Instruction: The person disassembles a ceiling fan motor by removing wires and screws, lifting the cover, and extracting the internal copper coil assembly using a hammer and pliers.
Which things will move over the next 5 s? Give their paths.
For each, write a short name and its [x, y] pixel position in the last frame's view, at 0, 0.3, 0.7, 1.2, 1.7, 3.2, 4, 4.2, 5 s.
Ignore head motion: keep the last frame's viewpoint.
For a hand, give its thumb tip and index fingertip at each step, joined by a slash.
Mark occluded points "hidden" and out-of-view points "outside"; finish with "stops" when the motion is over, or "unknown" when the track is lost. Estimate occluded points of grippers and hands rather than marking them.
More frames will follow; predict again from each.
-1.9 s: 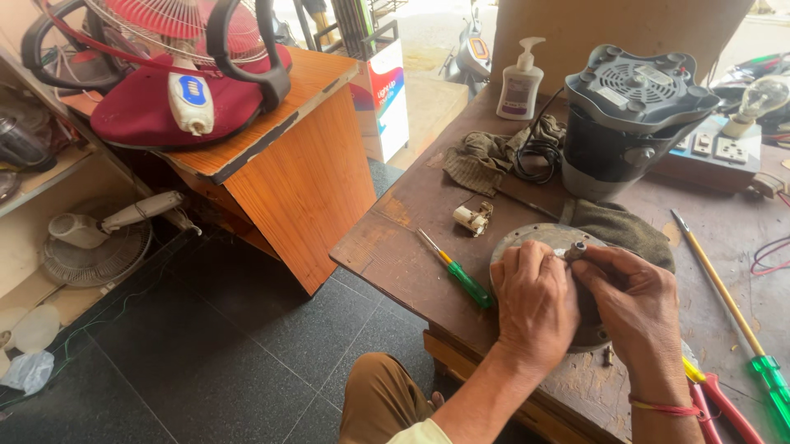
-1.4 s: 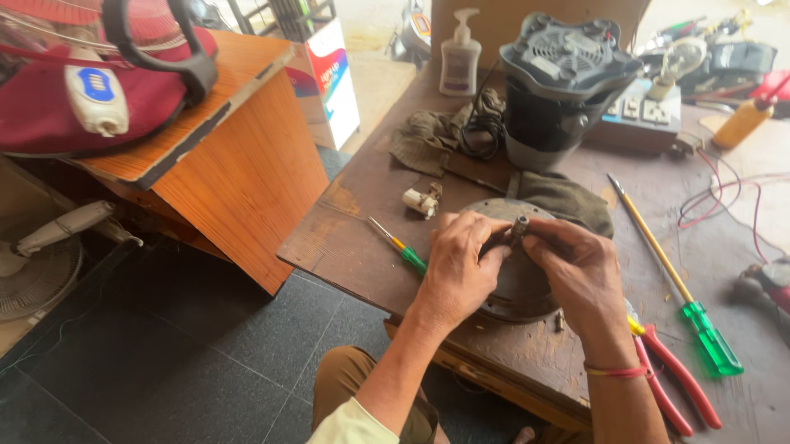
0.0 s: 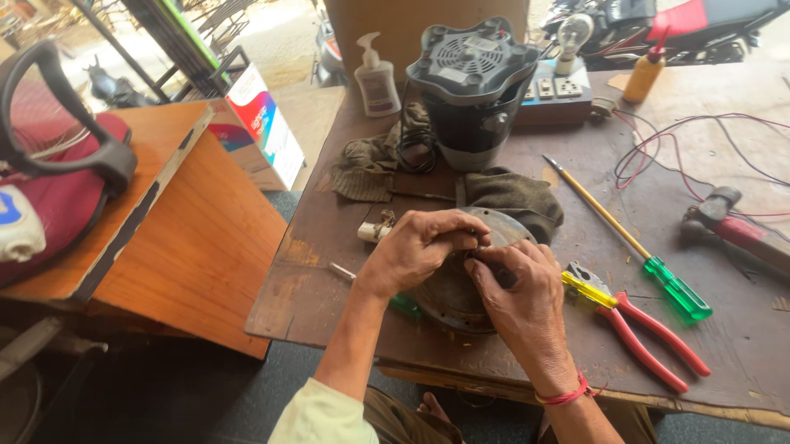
round metal motor cover: [472, 268] [475, 271] [475, 264] [478, 267] [478, 265] [488, 264] [480, 264] [479, 264] [488, 266]
left hand: [476, 241]/[489, 228] [476, 244]/[484, 226] [475, 236]/[478, 220] [473, 233]/[476, 219] [467, 225]/[468, 221] [467, 218]/[478, 200] [472, 224]/[471, 226] [470, 221]/[468, 225] [480, 224]/[469, 229]
right hand: [472, 263]/[484, 256] [478, 260]/[487, 250] [479, 253]/[485, 252] [477, 254]/[486, 251] [482, 255]/[488, 253] [479, 253]/[490, 255] [482, 252]/[491, 253] [480, 252]/[489, 253] [487, 260]/[488, 244]

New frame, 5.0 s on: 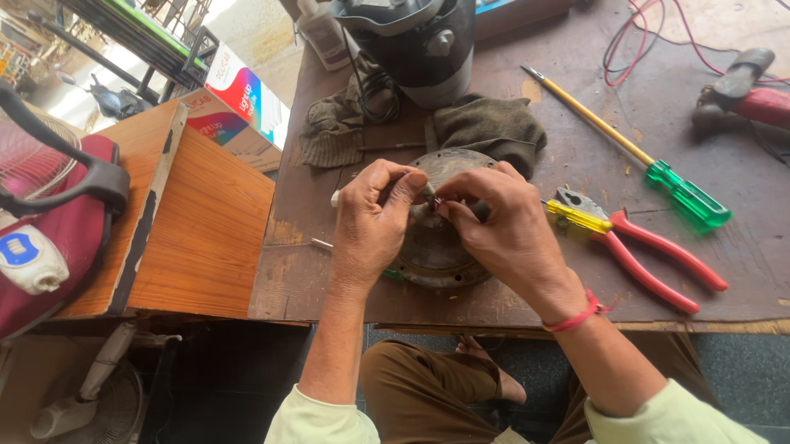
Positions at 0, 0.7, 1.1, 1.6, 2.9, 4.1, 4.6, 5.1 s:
ceiling fan motor with copper coils: [447, 226] [445, 226] [444, 227] [431, 228] [425, 233] [427, 231] [433, 231] [435, 234]
round metal motor cover: [447, 218] [444, 217] [443, 219] [430, 218] [423, 223] [425, 223] [431, 221] [434, 224]
left hand: [425, 174]/[420, 180] [413, 184]/[397, 157] [433, 220]/[436, 196] [431, 210]/[436, 196] [431, 229]/[432, 199] [410, 189]/[405, 142] [413, 190]/[410, 159] [418, 205]/[415, 175]
right hand: [445, 211]/[442, 194] [452, 212]/[452, 199] [448, 204]/[455, 200] [449, 197]/[474, 205] [442, 208]/[436, 197] [439, 214]/[432, 198] [436, 209]/[429, 195] [437, 204]/[461, 185]

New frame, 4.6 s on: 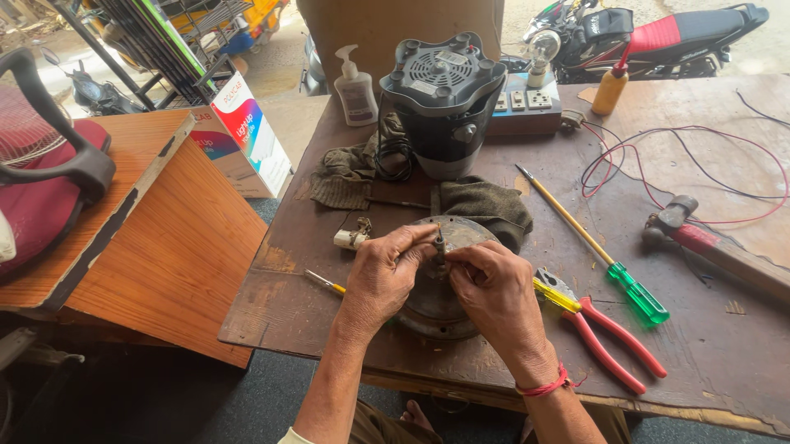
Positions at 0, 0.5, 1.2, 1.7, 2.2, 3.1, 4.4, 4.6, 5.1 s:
left hand: [434, 246]/[436, 219] [434, 259]/[436, 234] stops
right hand: [451, 266]/[448, 253] [452, 262]/[476, 250] [444, 268]/[449, 258] [456, 273]/[449, 252] [454, 272]/[444, 253] [473, 273]/[449, 253] [457, 268]/[444, 257] [447, 261]/[448, 252] [449, 261]/[454, 245]

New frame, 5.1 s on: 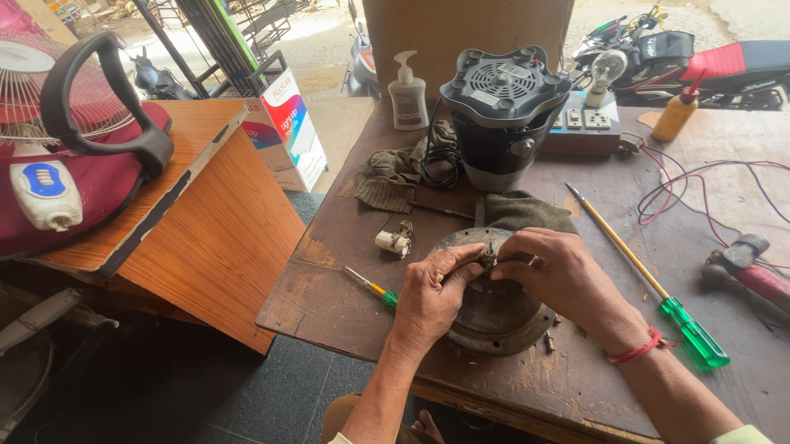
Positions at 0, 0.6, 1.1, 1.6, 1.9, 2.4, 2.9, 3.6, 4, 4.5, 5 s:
small green-handled screwdriver: [381, 292] [381, 292] [381, 292] [381, 292] [381, 292] [381, 292] [381, 292] [402, 278] [410, 272] [324, 271] [344, 275]
long screwdriver with yellow shaft and green handle: [647, 274] [647, 274] [647, 274] [647, 274] [647, 274] [647, 274] [647, 274] [656, 269] [677, 284] [691, 369] [668, 347]
hammer with red and wooden handle: [765, 285] [765, 285] [765, 285] [765, 285] [765, 285] [765, 285] outside outside stops
left hand: [478, 266]/[483, 243] [461, 267]/[472, 246] [444, 257]/[426, 243] [424, 233]/[444, 243] [426, 240]/[432, 239] [489, 277]/[471, 244] [491, 264]/[490, 243] [486, 257]/[461, 216] [375, 299]/[406, 278] [328, 279]/[321, 253] [287, 257]/[307, 242]
right hand: [497, 273]/[503, 257] [502, 273]/[510, 248] [549, 246]/[536, 234] [568, 250]/[536, 244] [570, 249]/[540, 243] [572, 264]/[581, 244] outside [667, 325]/[673, 301] [712, 324]/[704, 301] [750, 429]/[733, 381] [731, 381]/[709, 343]

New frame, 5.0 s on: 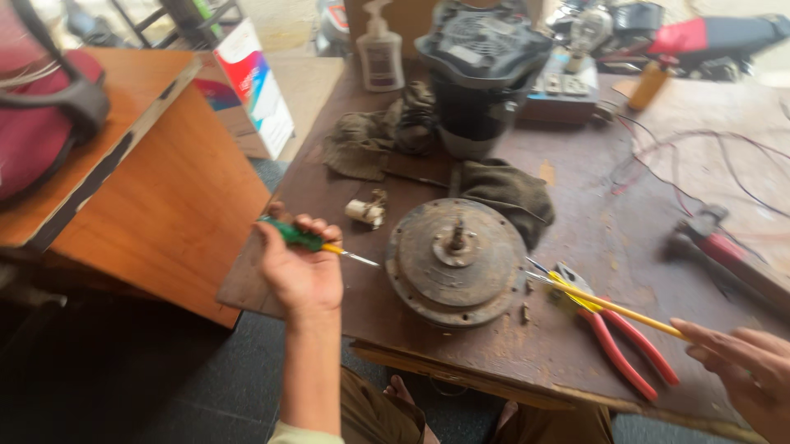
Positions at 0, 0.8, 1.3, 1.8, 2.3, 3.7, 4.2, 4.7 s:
round metal motor cover: [456, 258] [456, 258] [456, 258] [456, 258] [456, 258] outside outside hidden
small green-handled screwdriver: [316, 243] [331, 239] [332, 213] [322, 233] [326, 249] stops
long screwdriver with yellow shaft and green handle: [642, 321] [638, 317] [659, 270] [662, 247] [682, 262] stops
left hand: [255, 222]/[278, 206] [286, 217]/[304, 218] [305, 185]/[318, 183] [371, 221]/[367, 199] [376, 242]/[379, 228] [416, 220]/[424, 194] [393, 279]/[394, 265] [430, 272]/[418, 247]
right hand: [696, 353]/[679, 317] [648, 304]/[642, 280] [672, 297]/[667, 280] [700, 279]/[694, 268] [538, 230]/[523, 218] [785, 293]/outside outside unknown

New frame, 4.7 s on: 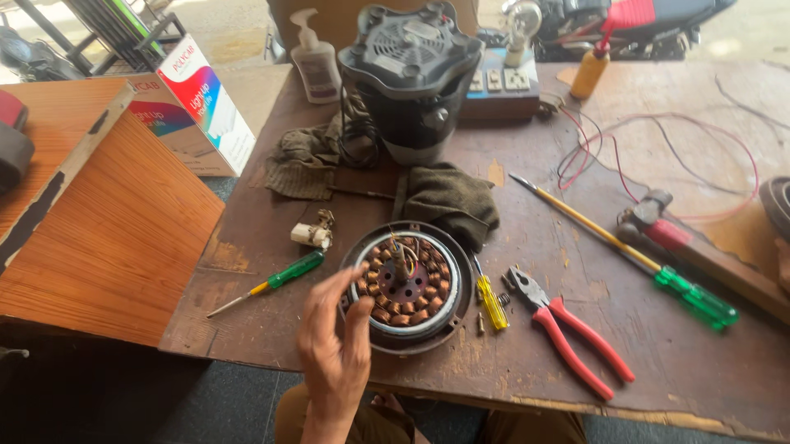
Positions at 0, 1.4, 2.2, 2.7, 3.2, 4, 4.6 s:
ceiling fan motor with copper coils: [404, 286] [411, 281] [406, 283] [415, 277] [421, 272] [398, 282] [380, 279]
hammer with red and wooden handle: [715, 266] [715, 266] [715, 266] [715, 266] [750, 279] [587, 343] [532, 348]
left hand: [371, 297]/[358, 270] [413, 252]/[412, 224] [389, 216]/[420, 253] [421, 198]/[413, 259] [421, 207]/[430, 226] [388, 205]/[409, 252] [386, 199]/[401, 251]

